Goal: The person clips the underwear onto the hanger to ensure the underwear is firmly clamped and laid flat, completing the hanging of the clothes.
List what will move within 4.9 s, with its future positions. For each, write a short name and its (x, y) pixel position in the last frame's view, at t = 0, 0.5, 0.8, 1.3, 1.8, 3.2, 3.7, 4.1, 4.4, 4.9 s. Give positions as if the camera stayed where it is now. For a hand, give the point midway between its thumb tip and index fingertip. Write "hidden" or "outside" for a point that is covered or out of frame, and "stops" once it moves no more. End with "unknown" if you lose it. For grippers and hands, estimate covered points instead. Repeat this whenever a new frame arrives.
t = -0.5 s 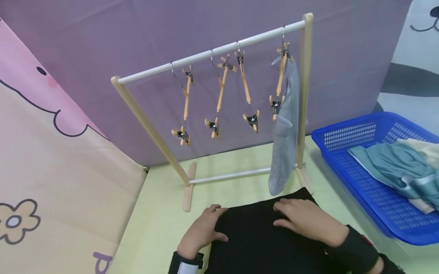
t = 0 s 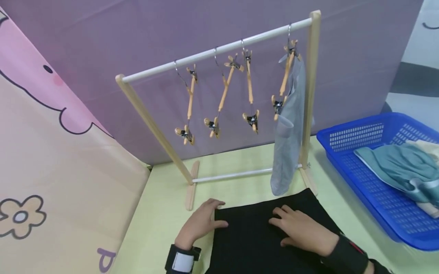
wooden clip hanger: (250, 84) (250, 84) (250, 84) (250, 84) (250, 84) (248, 82) (247, 82) (251, 74) (260, 83) (257, 111)
left hand: (226, 210) (173, 158) (174, 148) (177, 150) (180, 152) stops
right hand: (275, 235) (275, 235) (275, 235) (274, 235) (240, 199) (223, 126) (225, 125) (228, 124) (235, 136) (243, 166)

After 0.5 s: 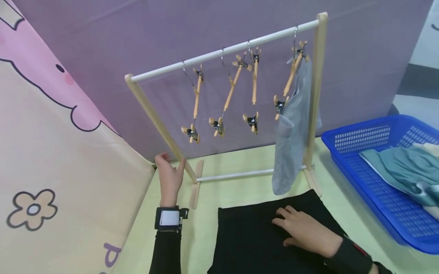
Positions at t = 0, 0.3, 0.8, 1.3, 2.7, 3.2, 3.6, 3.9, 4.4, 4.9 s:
wooden clip hanger: (254, 85) (254, 85) (254, 85) (254, 85) (254, 83) (253, 83) (257, 75) (266, 83) (262, 111) (261, 142)
left hand: (178, 157) (179, 147) (183, 149) (185, 151) stops
right hand: (278, 235) (279, 235) (277, 235) (243, 198) (228, 125) (231, 125) (234, 124) (241, 136) (248, 165) (261, 185)

